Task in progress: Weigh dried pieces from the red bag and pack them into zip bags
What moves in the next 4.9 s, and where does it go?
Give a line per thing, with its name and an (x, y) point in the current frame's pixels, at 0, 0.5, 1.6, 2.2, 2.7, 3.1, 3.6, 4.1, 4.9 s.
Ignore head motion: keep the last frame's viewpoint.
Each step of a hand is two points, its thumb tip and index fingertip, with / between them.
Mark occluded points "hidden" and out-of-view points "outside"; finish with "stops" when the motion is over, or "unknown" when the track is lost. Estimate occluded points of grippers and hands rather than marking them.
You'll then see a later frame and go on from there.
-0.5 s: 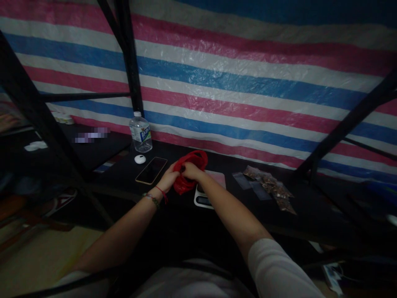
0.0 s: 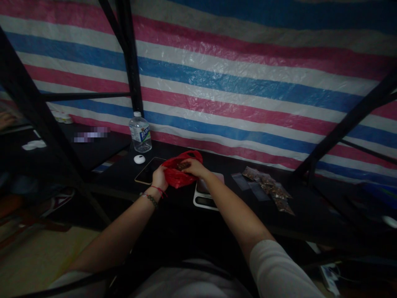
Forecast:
small clear measuring cup: (183, 166) (207, 165) (217, 179) stops
handful of dried brown pieces: hidden hidden hidden hidden hidden hidden (188, 161) (212, 178) (209, 179)
left hand: (168, 168)/(171, 163) (173, 169)/(165, 154) (187, 167)/(187, 165) unknown
right hand: (182, 172)/(179, 166) (203, 171)/(202, 164) (237, 185)/(234, 185) stops

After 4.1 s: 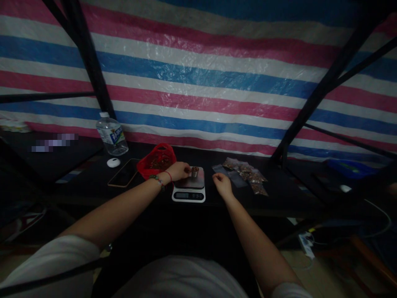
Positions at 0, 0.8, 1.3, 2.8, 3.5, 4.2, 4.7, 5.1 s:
small clear zip bag: (238, 180) (238, 180) (238, 180) (238, 180) (236, 175) (176, 175) (185, 188) (188, 181)
left hand: (189, 175)/(191, 172) (186, 170)/(189, 165) (163, 161)/(165, 163) (165, 164)/(168, 163) (165, 158)/(169, 155) (177, 181)/(170, 162) (187, 203)/(191, 176) (179, 182)/(180, 169)
right hand: (215, 177)/(212, 178) (215, 177)/(212, 178) (214, 177)/(212, 178) (214, 177)/(212, 178) (235, 180)/(235, 182) (180, 184)/(178, 184) (186, 194)/(179, 195) (195, 184)/(192, 182)

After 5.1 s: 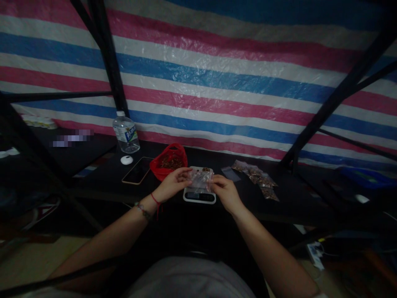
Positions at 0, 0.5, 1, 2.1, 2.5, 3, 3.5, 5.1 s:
small clear measuring cup: (205, 172) (205, 172) (205, 172) (205, 172) (208, 172) (203, 179) (199, 183) hidden
small clear zip bag: (200, 181) (199, 180) (197, 182) (189, 181) (187, 180) (191, 183) (194, 185) (180, 177)
left hand: (193, 182)/(193, 170) (190, 178)/(189, 170) (189, 180)/(189, 168) (193, 191)/(193, 176) (192, 187)/(189, 174) (196, 191)/(192, 174) (200, 194)/(197, 178) (187, 181)/(185, 171)
right hand: (209, 185)/(206, 183) (207, 184)/(204, 181) (203, 189)/(202, 177) (210, 176)/(212, 173) (205, 175)/(206, 169) (201, 185)/(204, 175) (201, 189)/(196, 177) (198, 170)/(196, 172)

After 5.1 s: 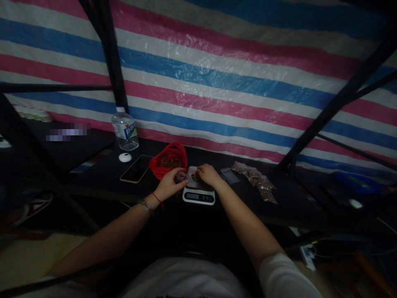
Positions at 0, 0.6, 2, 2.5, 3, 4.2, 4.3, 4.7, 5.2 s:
small clear zip bag: (181, 177) (182, 179) (186, 179) (183, 179) (182, 177) (186, 182) (188, 183) (194, 188) (201, 186)
handful of dried brown pieces: (195, 176) hidden (192, 172) (188, 173) (184, 176) hidden hidden (194, 189) (201, 188)
left hand: (188, 181)/(186, 171) (188, 183)/(187, 172) (191, 184)/(187, 174) (190, 183)/(187, 174) (190, 180)/(186, 172) (192, 185)/(191, 175) (192, 187)/(193, 176) (200, 195)/(198, 174) (201, 197)/(201, 191)

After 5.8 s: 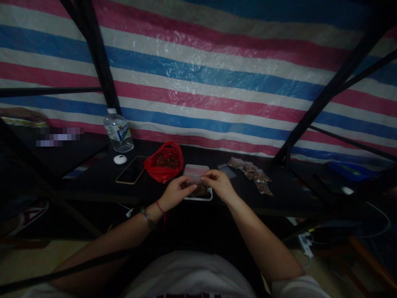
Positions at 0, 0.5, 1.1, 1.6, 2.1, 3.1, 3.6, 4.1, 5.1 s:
red plastic bag: (164, 162) (164, 162) (164, 162) (164, 162) (164, 162) (164, 162) (166, 162) (169, 169) (165, 175)
small clear measuring cup: hidden hidden hidden hidden hidden hidden (218, 176) (217, 174) (170, 178)
small clear zip bag: (198, 186) (196, 185) (195, 187) (195, 189) (194, 192) (197, 182) (249, 173) (245, 178) (245, 178)
handful of dried brown pieces: (198, 190) (195, 188) (195, 190) (195, 192) (194, 196) (198, 187) (225, 183) (245, 180) (245, 180)
left hand: (197, 188)/(196, 185) (189, 178)/(188, 178) (191, 181)/(190, 180) (193, 184)/(193, 184) (194, 186)/(194, 186) (190, 181)/(190, 174) (163, 177)/(165, 178) (165, 171)/(168, 172) (166, 183)/(165, 178)
right hand: (202, 179)/(202, 179) (202, 178)/(203, 179) (200, 181)/(200, 181) (197, 183)/(197, 184) (196, 185)/(195, 187) (201, 182)/(200, 179) (245, 171)/(251, 169) (218, 177)/(218, 171) (169, 181)/(166, 178)

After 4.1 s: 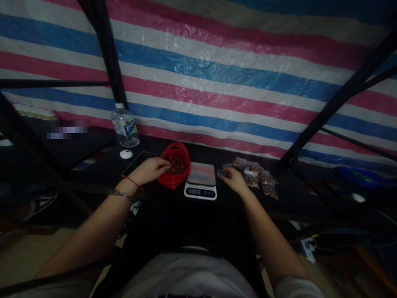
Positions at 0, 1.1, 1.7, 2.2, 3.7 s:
red plastic bag: (174, 166) (169, 171) (168, 172) (168, 170) (173, 168)
small clear measuring cup: (221, 174) (174, 175) (172, 171) (175, 165) (171, 166)
left hand: (170, 168)/(172, 169) (170, 179)/(169, 175) (167, 173)/(171, 169) (148, 177)/(150, 176) (165, 171)/(170, 163)
right hand: (222, 177)/(222, 171) (173, 178)/(170, 175) (169, 178)/(167, 173) (176, 168)/(173, 164) (168, 171)/(165, 165)

